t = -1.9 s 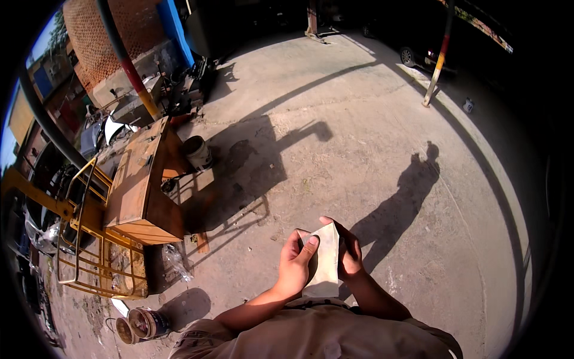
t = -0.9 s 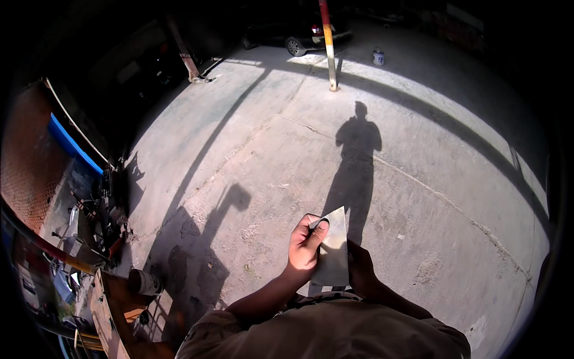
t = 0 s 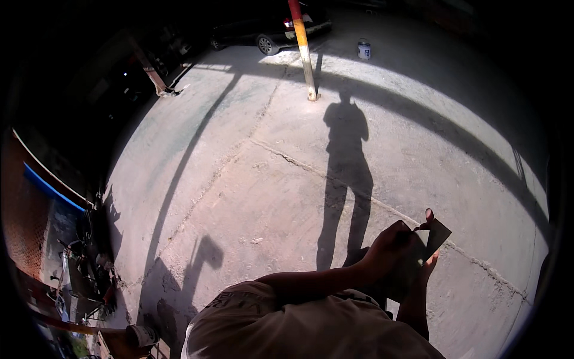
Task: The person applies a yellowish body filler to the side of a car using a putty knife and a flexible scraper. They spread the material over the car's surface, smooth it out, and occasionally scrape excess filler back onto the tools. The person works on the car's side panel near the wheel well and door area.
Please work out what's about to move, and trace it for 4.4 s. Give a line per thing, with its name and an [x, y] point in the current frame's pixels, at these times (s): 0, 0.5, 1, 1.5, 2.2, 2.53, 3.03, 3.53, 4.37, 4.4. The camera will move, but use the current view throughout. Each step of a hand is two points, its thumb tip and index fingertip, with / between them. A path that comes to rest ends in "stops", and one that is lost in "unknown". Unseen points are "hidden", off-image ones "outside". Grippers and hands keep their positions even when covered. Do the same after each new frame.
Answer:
metal scraper with yellow filler on its edge: [406, 265] [402, 137] [398, 81] [402, 56] [405, 31] [401, 25] [398, 20] [393, 16] [379, 9] [379, 10]
plain rectangular metal scraper: [434, 238] [417, 142] [413, 87] [413, 59] [406, 17] [402, 14] hidden hidden [389, 14] [389, 15]
left hand: [411, 239]/[409, 240] [397, 121]/[400, 124] [395, 74]/[397, 76] [399, 51]/[399, 52] [404, 29]/[402, 30] [401, 24]/[400, 24] [396, 18]/[395, 19] [391, 14]/[391, 15] [377, 7]/[377, 8] [376, 7]/[377, 8]
right hand: [427, 236]/[420, 223] [426, 138]/[425, 135] [407, 94]/[406, 88] [412, 52]/[408, 55] [414, 18]/[411, 13] [407, 16]/[404, 12] [401, 20]/[400, 22] [397, 17]/[395, 16] [391, 11]/[387, 12] [391, 12]/[387, 13]

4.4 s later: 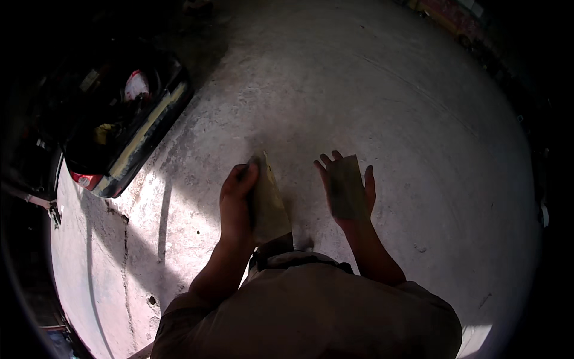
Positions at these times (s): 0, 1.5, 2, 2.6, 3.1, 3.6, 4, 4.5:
metal scraper with yellow filler on its edge: [269, 201] [277, 10] [258, 6] [252, 2] [273, 0] [293, 18] [302, 29] [299, 13]
plain rectangular metal scraper: [345, 188] outside outside outside outside outside outside outside
left hand: [251, 166]/[258, 168] [275, 6]/[271, 8] [255, 4]/[251, 5] [247, 2]/[245, 4] outside/[267, 2] [297, 18]/[296, 21] [304, 29]/[303, 32] [301, 13]/[300, 16]
right hand: [374, 166]/[342, 150] outside outside outside outside outside/[299, 1] outside/[303, 1] outside

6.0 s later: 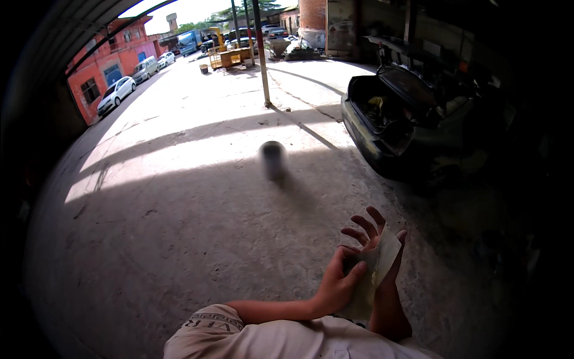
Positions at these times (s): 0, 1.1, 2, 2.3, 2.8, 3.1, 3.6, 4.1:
metal scraper with yellow filler on its edge: [361, 284] [351, 262] [358, 275] [356, 267] [322, 257] [324, 264] [323, 232] [322, 249]
plain rectangular metal scraper: [387, 254] [344, 305] hidden hidden [374, 276] [362, 279] [364, 271] [382, 253]
left hand: [364, 262]/[359, 257] [353, 237]/[349, 238] [361, 251]/[353, 251] [358, 241]/[352, 241] [338, 236]/[336, 236] [345, 246]/[343, 245] [310, 212]/[314, 210] [313, 227]/[318, 222]
right hand: [410, 228]/[370, 208] [368, 259]/[347, 249] [394, 246]/[367, 230] [383, 255]/[364, 235] [377, 260]/[346, 255] [354, 267]/[341, 266] [377, 261]/[373, 256] [392, 259]/[397, 247]

